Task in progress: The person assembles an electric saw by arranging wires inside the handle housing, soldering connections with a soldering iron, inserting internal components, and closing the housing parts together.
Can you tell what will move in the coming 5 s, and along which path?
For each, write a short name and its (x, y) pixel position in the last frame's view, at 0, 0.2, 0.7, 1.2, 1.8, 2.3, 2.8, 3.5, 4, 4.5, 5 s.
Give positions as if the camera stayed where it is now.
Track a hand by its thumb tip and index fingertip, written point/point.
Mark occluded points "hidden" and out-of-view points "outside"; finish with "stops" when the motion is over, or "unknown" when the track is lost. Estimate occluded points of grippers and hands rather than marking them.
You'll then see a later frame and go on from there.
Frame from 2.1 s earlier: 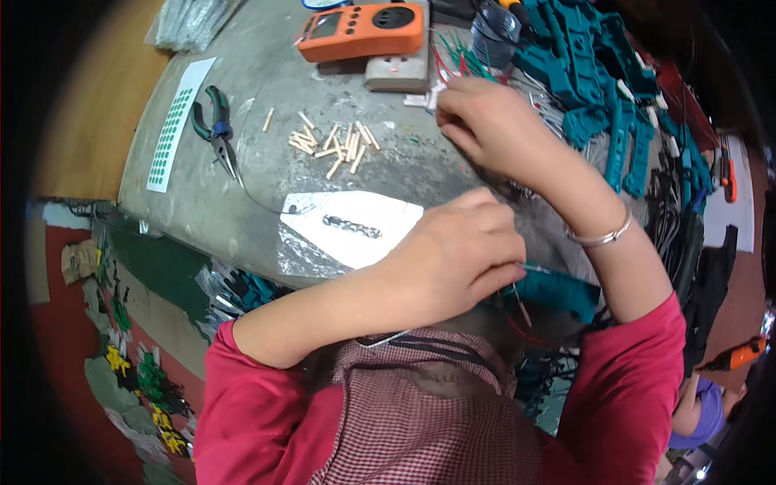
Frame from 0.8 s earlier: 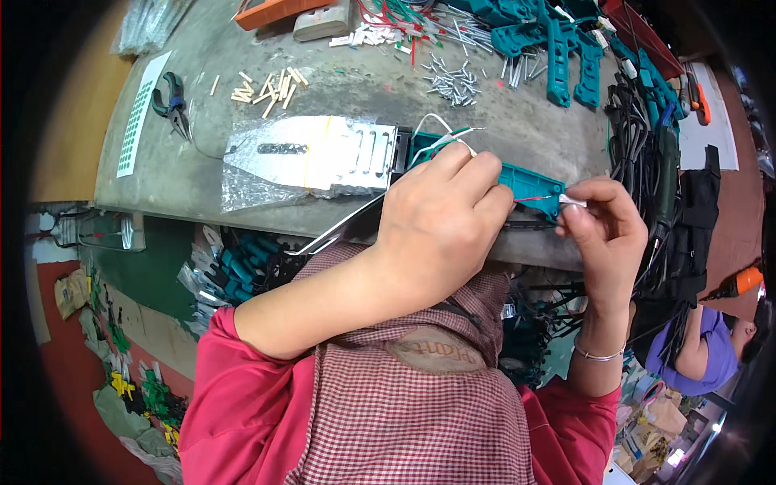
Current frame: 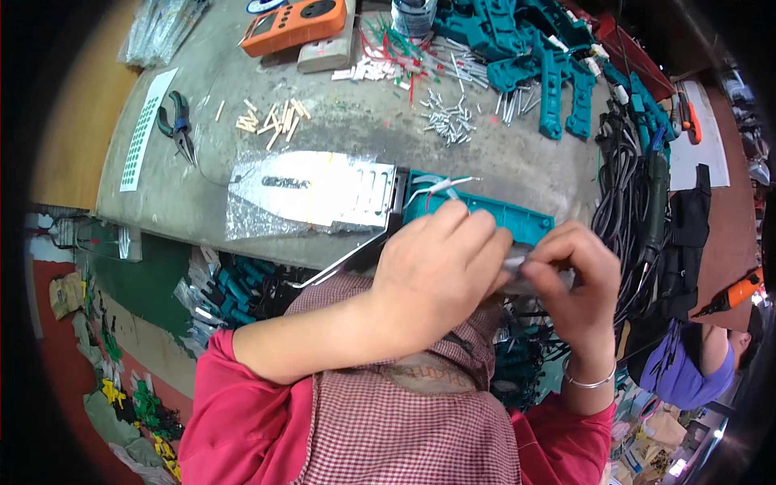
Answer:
silver heating plate tool with teal handle housing: (388, 198) (388, 198) (388, 198) (386, 208) (394, 190) (394, 190) (394, 190) (411, 192) (411, 193) (414, 193) (414, 199)
small metal thermostat with probe: (600, 51) (600, 51) (600, 51) (606, 64) (618, 90) (648, 285) (590, 355) (574, 288) (550, 252) (545, 255) (533, 265)
small white insulating sleeve: (514, 263) (511, 267) (489, 265) stops
black power cord: (599, 206) (599, 206) (582, 251) (564, 256) stops
left hand: (491, 268)/(504, 244) (482, 272)/(496, 247) (343, 248)/(348, 231) (321, 178)/(329, 162) (523, 288)/(571, 187) (539, 313)/(569, 110) (375, 335)/(363, 319) (373, 219)/(423, 148) (360, 225)/(395, 154) (374, 216)/(390, 158) (448, 207)/(471, 163)
right hand: (521, 265)/(535, 262) (516, 265)/(527, 265) (599, 253)/(607, 248) (605, 90)/(601, 80) (551, 286)/(546, 274) (636, 269)/(596, 268) (550, 347)/(513, 308) (551, 252)/(531, 228) (520, 234)/(492, 214) (499, 220)/(466, 210) (492, 211)/(464, 201)

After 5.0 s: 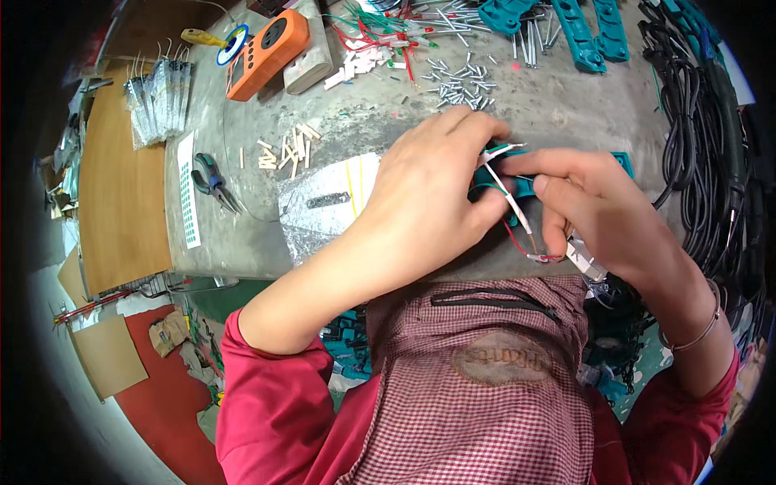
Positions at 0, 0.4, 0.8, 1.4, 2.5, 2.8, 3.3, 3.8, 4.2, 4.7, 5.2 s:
silver heating plate tool with teal handle housing: (446, 192) (444, 193) (449, 191) (434, 188) (420, 192) (419, 195) (415, 194) (427, 194) (431, 193) (442, 192) (448, 195)
small metal thermostat with probe: (586, 258) (586, 253) (570, 257) hidden (538, 180) (527, 184) (503, 169) (508, 187) (509, 189) (507, 211) (499, 223)
small white insulating sleeve: (537, 258) (537, 258) (537, 258) (537, 258) (537, 258) (537, 258) (539, 243) (541, 227) (542, 215) (538, 261) (538, 261)
left hand: (487, 190)/(498, 132) (447, 177)/(495, 136) (468, 168)/(500, 133) (462, 212)/(470, 108) (431, 189)/(471, 74) (428, 187)/(482, 85) (429, 183)/(487, 84) (432, 178)/(483, 98) (504, 235)/(494, 113) (500, 258)/(514, 162) (487, 263)/(507, 192)
right hand: (539, 184)/(507, 176) (543, 187)/(513, 175) (512, 206)/(512, 221) (520, 183)/(523, 147) (563, 198)/(532, 145) (549, 208)/(521, 158) (497, 187)/(498, 140) (533, 257)/(540, 240) (538, 163)/(542, 153) (533, 168)/(537, 167) (526, 188)/(526, 181)

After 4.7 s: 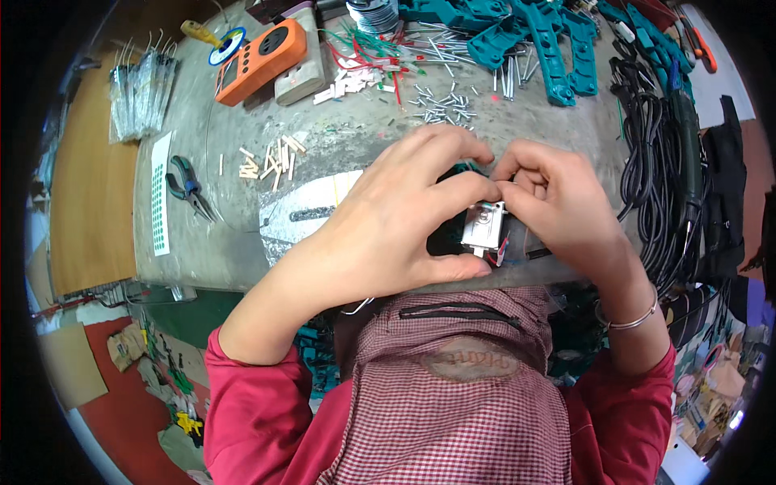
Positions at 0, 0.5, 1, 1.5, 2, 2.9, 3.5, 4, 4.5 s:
silver heating plate tool with teal handle housing: (424, 209) (430, 212) (415, 208) (412, 208) (402, 209) stops
small metal thermostat with probe: (484, 227) (477, 237) (482, 213) (483, 202) (475, 195) (469, 214) stops
black and yellow soldering iron: hidden hidden hidden hidden hidden outside (651, 203) (618, 219) (621, 219)
thin silver solder wire: (238, 228) (238, 228) (238, 228) (238, 228) (238, 228) (235, 203) (278, 214) (306, 202) (311, 190)
left hand: (476, 269)/(492, 184) (463, 274)/(484, 210) (476, 251)/(472, 174) (450, 226)/(473, 157) (442, 219)/(467, 156) (266, 232)/(257, 218) (409, 276)/(407, 272) (437, 260)/(436, 254) (452, 258)/(448, 251)
right hand: (504, 190)/(508, 189) (497, 208)/(497, 201) (502, 241)/(501, 191) (509, 229)/(499, 180) (501, 227)/(495, 179) outside (706, 201)/(679, 190) (679, 224)/(651, 204) (679, 224)/(651, 206)

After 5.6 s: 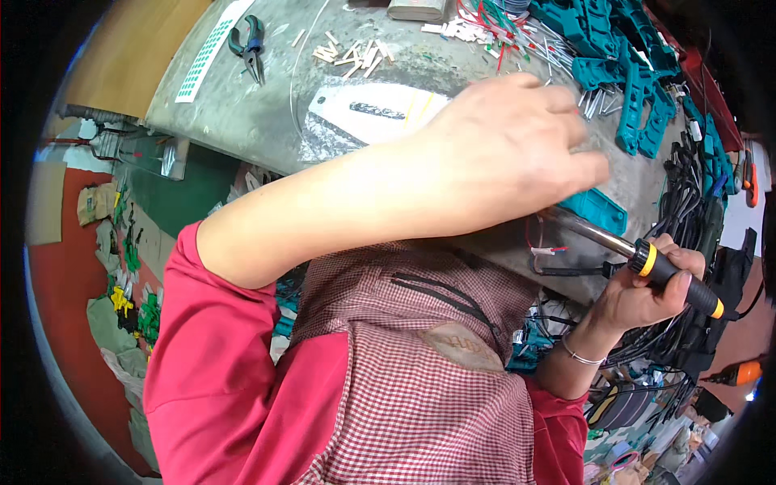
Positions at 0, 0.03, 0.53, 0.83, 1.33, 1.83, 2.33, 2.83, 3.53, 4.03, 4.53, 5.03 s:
black and yellow soldering iron: (643, 257) (642, 256) (644, 258) (645, 264) (641, 268) (650, 273) (650, 272) (652, 270) (655, 267) stops
thin silver solder wire: (292, 91) (293, 91) (296, 95) (296, 91) (295, 88) (295, 88) (295, 88) (295, 88) (295, 88) (295, 88) (289, 86) (345, 79)
left hand: (555, 181)/(558, 169) (554, 179)/(557, 168) (491, 207)/(522, 190) (497, 209)/(517, 198) (487, 218)/(502, 208) (485, 219)/(503, 208) (486, 223)/(503, 208) (487, 228)/(504, 207) (488, 233)/(505, 210) (487, 245)/(510, 213) (313, 158)/(319, 139) (447, 195)/(470, 183)
right hand: (690, 275)/(673, 256) (690, 274)/(673, 255) (689, 274)/(673, 256) (688, 287)/(672, 266) (690, 297)/(674, 269) (698, 300)/(680, 275) (696, 295)/(679, 272) unknown

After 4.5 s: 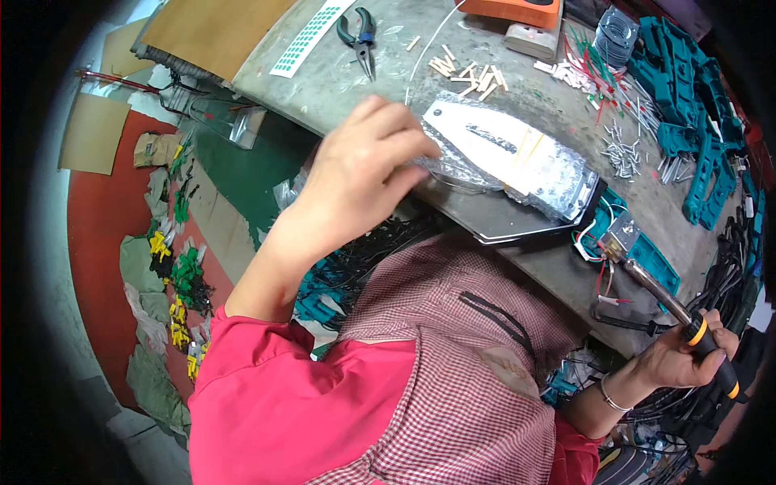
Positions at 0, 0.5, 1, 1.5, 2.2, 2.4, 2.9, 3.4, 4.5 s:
thin silver solder wire: (409, 91) (467, 99) (528, 114) (528, 115) (476, 140) (467, 126) stops
left hand: (416, 165)/(428, 149) (539, 231)/(564, 225) (577, 241)/(596, 235) (577, 246)/(597, 238) (552, 258)/(563, 246) (582, 315)/(601, 304) (577, 249)/(601, 248) (568, 254)/(603, 247) (570, 269)/(601, 251)

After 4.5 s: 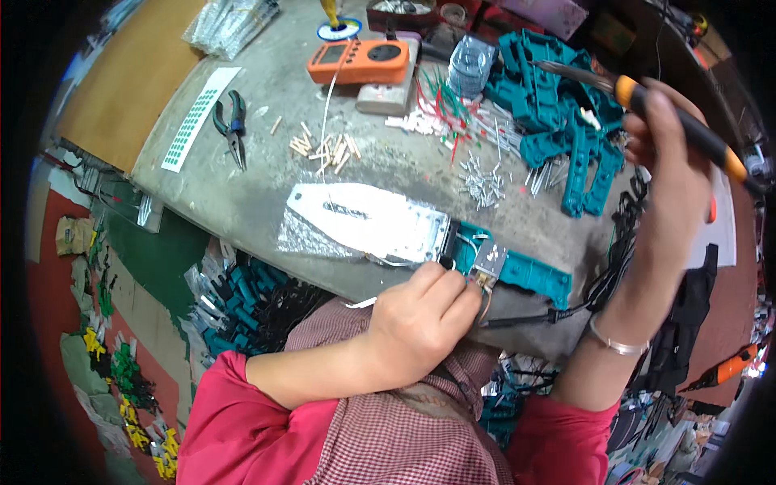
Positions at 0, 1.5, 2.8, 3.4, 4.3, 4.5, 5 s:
small metal thermostat with probe: (489, 261) (493, 265) (494, 262) (503, 257) (503, 255) (500, 256) (498, 259)
left hand: (455, 307)/(476, 286) (454, 303)/(472, 296) (464, 285)/(480, 280) (449, 290)/(469, 277) (454, 278)/(470, 279) (463, 278)/(476, 280) (455, 289)/(471, 286)
right hand: (655, 93)/(644, 85) (494, 288)/(511, 257) (488, 287)/(509, 271) (506, 274)/(519, 259) (499, 273)/(518, 262) (495, 275)/(517, 262) (494, 279)/(515, 267)

